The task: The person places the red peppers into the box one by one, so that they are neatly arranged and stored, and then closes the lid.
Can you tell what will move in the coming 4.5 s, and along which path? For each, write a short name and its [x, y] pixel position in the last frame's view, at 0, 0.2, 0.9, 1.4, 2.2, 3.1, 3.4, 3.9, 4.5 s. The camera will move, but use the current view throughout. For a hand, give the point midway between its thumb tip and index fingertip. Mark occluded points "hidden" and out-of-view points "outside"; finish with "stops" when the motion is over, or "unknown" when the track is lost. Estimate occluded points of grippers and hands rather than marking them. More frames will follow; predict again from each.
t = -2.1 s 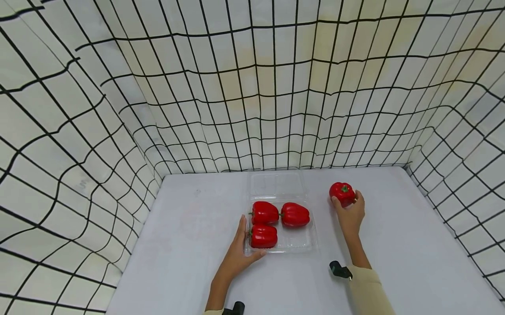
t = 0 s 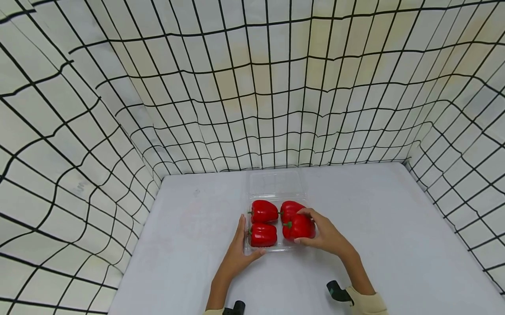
right hand: [286, 227] [285, 228] [284, 229] [284, 229] [283, 231] [282, 231] [284, 230] [285, 230] [303, 197]

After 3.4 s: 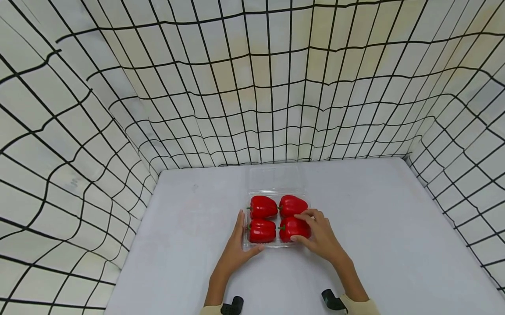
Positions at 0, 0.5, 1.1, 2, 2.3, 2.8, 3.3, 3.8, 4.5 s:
clear plastic box lid: [275, 178] [275, 178] [275, 178] [275, 177] [275, 169] [275, 169] [278, 203] [280, 216] [280, 217]
right hand: [283, 226] [284, 226] [302, 193] [295, 180] [295, 178] [298, 182] [304, 195] [303, 203] [307, 237]

